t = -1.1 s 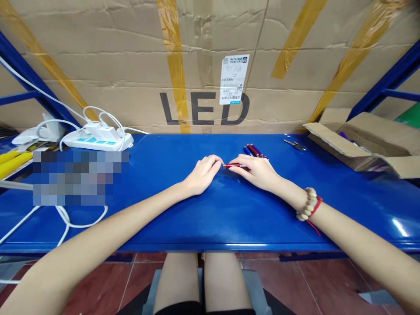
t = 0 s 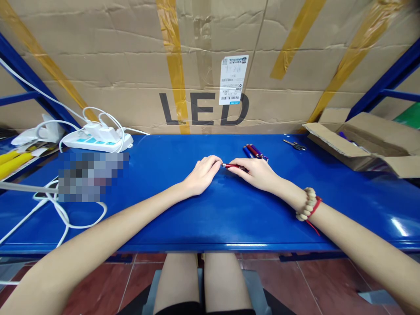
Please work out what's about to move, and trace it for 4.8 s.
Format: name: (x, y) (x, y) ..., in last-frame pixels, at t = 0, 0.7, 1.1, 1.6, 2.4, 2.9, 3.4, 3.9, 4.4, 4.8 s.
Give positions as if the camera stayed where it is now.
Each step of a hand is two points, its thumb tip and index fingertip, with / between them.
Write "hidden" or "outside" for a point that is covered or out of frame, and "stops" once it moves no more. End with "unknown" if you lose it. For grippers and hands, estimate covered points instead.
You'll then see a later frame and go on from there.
right hand: (230, 169)/(226, 167) (229, 169)/(227, 168) (228, 172)/(227, 169) (228, 174)/(228, 170) stops

